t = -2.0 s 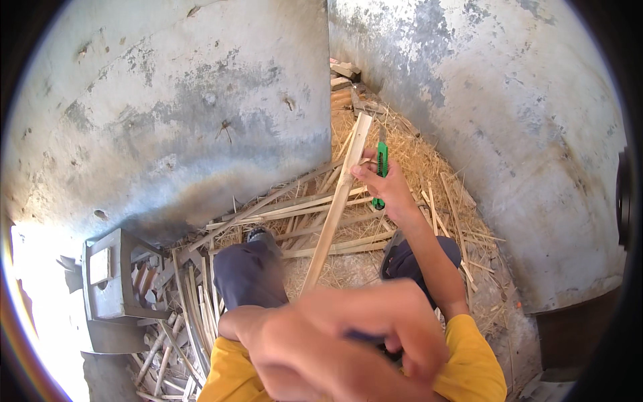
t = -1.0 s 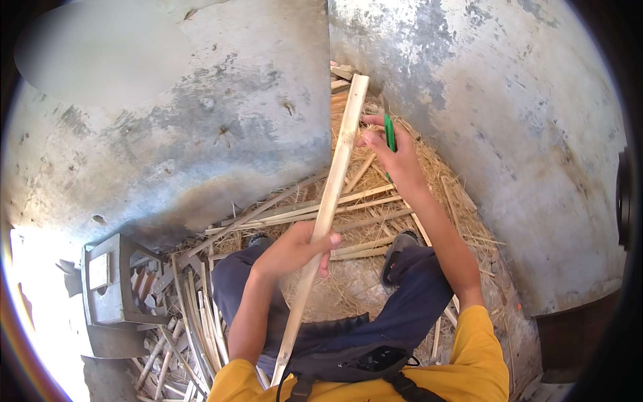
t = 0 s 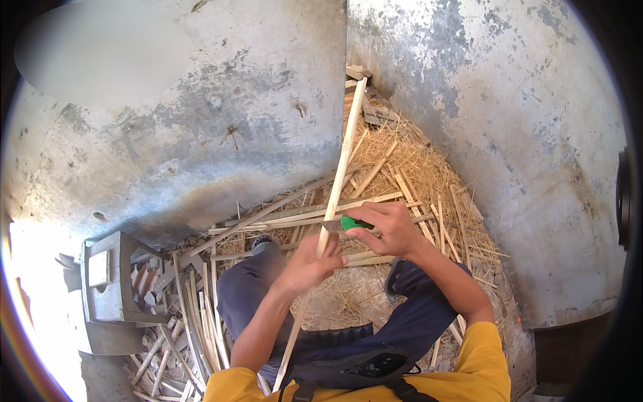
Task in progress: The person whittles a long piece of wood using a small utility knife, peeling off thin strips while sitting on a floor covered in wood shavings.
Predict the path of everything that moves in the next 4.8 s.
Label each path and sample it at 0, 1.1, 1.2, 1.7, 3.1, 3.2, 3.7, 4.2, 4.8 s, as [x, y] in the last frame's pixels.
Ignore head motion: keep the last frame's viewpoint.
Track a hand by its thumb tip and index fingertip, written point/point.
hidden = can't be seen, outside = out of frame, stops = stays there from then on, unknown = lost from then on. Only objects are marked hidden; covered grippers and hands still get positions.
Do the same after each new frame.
long pale wooden strip: [328, 223] [341, 236] [337, 236] [333, 234] [339, 239] [338, 237] [332, 235] [325, 232] [325, 232]
green utility knife: [353, 223] [422, 158] [410, 170] [372, 199] hidden hidden [374, 203] [352, 232] [355, 223]
left hand: [349, 258]/[323, 257] [353, 261]/[336, 263] [354, 258]/[337, 261] [346, 240]/[342, 239] [350, 253]/[341, 235] [350, 250]/[342, 233] [347, 247]/[339, 233] [347, 251]/[334, 245] [342, 246]/[328, 253]
right hand: [348, 234]/[348, 216] [406, 164]/[405, 160] [401, 171]/[401, 166] [365, 209]/[368, 194] [433, 169]/[437, 173] [424, 189]/[431, 194] [368, 212]/[371, 197] [348, 241]/[350, 226] [349, 233]/[352, 217]

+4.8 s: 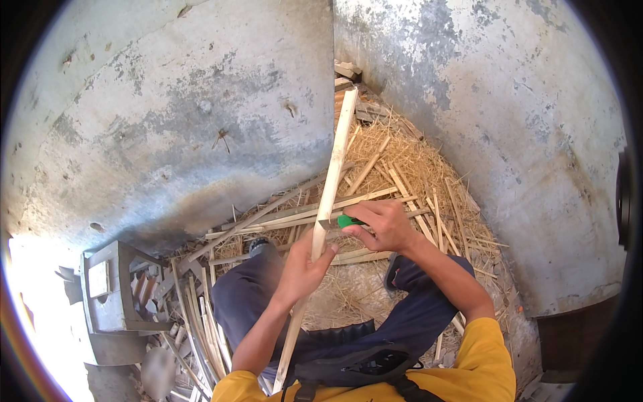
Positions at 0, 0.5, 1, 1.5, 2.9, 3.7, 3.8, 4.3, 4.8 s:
long pale wooden strip: [320, 231] [337, 238] [344, 244] [346, 246] [317, 253] stops
green utility knife: [350, 221] [397, 155] [435, 146] [418, 161] [429, 165] [344, 226] [344, 226] [349, 206] [365, 172]
left hand: [338, 245]/[324, 252] [349, 255]/[337, 257] [359, 261]/[350, 241] [359, 261]/[347, 246] [336, 240]/[327, 254] [344, 250]/[322, 260] [343, 249]/[320, 256] [337, 245]/[319, 255] [339, 245]/[319, 254]
right hand: [344, 231]/[346, 215] [389, 160]/[394, 150] [430, 147]/[430, 150] [392, 155]/[391, 154] [414, 172]/[426, 145] [338, 238]/[341, 220] [337, 236]/[341, 219] [345, 212]/[350, 197] [358, 178]/[364, 164]

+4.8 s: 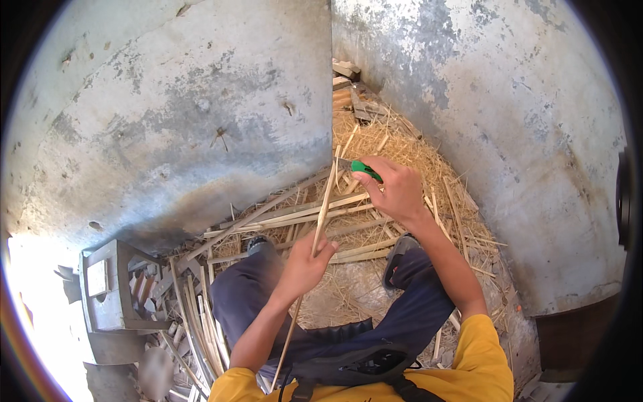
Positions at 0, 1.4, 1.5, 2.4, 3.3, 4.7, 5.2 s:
green utility knife: [363, 169] [345, 216] [347, 216] [341, 208] [359, 171] [348, 211] [347, 208]
left hand: [336, 242]/[317, 251] [330, 236]/[326, 221] [331, 237]/[327, 224] [323, 232]/[317, 225] [324, 235]/[313, 229] [328, 233]/[320, 224] [326, 234]/[317, 226]
right hand: [355, 175]/[362, 162] [340, 226]/[343, 211] [341, 225]/[344, 210] [334, 218]/[342, 204] [351, 176]/[357, 164] [341, 221]/[342, 204] [342, 218]/[345, 200]

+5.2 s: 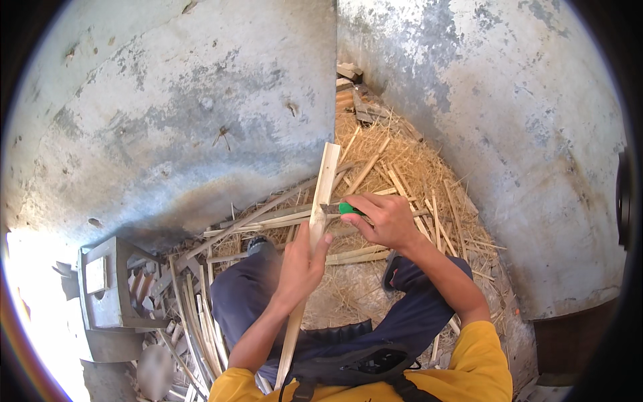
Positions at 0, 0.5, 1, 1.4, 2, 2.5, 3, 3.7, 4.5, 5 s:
long pale wooden strip: [310, 255] [331, 269] [322, 262] [322, 263] [310, 257] [310, 257] [309, 256] [312, 261] stops
green utility knife: [351, 209] [425, 145] [396, 163] [389, 171] [356, 214] [354, 211] [354, 205] [364, 182] [405, 156] [354, 214]
left hand: [329, 235]/[320, 227] [349, 255]/[341, 248] [341, 244]/[334, 238] [341, 244]/[334, 241] [328, 237]/[317, 232] [329, 236]/[321, 224] [327, 237]/[319, 226] [331, 239]/[323, 231] [337, 239]/[335, 229] [331, 238]/[330, 244]
right hand: [345, 219]/[349, 202] [412, 136]/[412, 139] [394, 163]/[392, 164] [382, 175]/[383, 173] [348, 223]/[349, 207] [346, 222]/[350, 206] [346, 215]/[350, 199] [357, 188]/[360, 175] [398, 157]/[400, 157] [349, 224]/[352, 208]

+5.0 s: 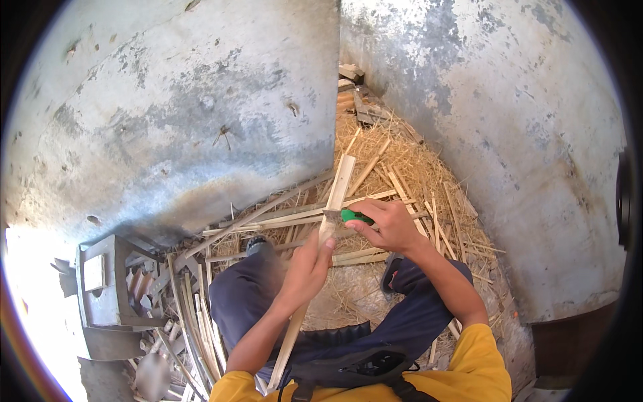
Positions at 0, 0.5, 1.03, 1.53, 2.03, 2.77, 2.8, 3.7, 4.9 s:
long pale wooden strip: [315, 262] [315, 262] [318, 266] [323, 271] [329, 271] [316, 268] stops
green utility knife: [354, 216] [352, 213] [366, 184] [419, 157] [397, 173] [368, 205] [363, 210] [355, 218] [352, 220]
left hand: [331, 239]/[330, 246] [328, 236]/[325, 244] [333, 244]/[328, 250] [342, 246]/[340, 254] [346, 248]/[344, 261] [329, 238]/[333, 249] [329, 237]/[333, 249] [329, 239]/[328, 246] [330, 238]/[328, 244]
right hand: [348, 226]/[351, 210] [346, 220]/[350, 208] [365, 184]/[370, 175] [407, 157]/[405, 157] [373, 181]/[370, 174] [360, 214]/[362, 201] [356, 219]/[359, 205] [348, 227]/[351, 214] [347, 226]/[349, 215]

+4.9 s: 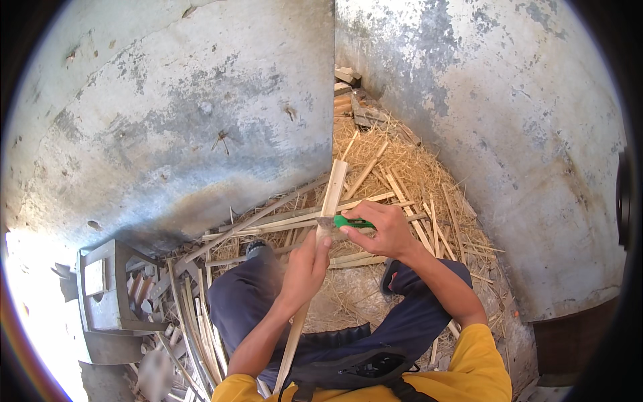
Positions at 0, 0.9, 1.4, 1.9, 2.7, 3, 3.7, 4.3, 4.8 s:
long pale wooden strip: [312, 268] [311, 266] [312, 269] [319, 270] [364, 246] [347, 233] [321, 213] [322, 218] [320, 220]
green utility knife: [350, 222] [345, 221] [355, 203] [416, 162] [427, 156] [419, 171] [354, 208] [341, 232] [336, 238]
left hand: [328, 240]/[326, 246] [323, 237]/[323, 247] [326, 238]/[324, 250] [333, 242]/[332, 254] [340, 311]/[339, 299] [337, 284]/[333, 279] [328, 241]/[326, 240] [343, 259]/[323, 258] [335, 252]/[326, 257]
right hand: [344, 229]/[346, 217] [342, 227]/[343, 216] [351, 206]/[354, 196] [404, 160]/[403, 158] [406, 145]/[403, 146] [418, 143]/[402, 144] [352, 214]/[351, 202] [338, 238]/[339, 223] [333, 246]/[339, 239]

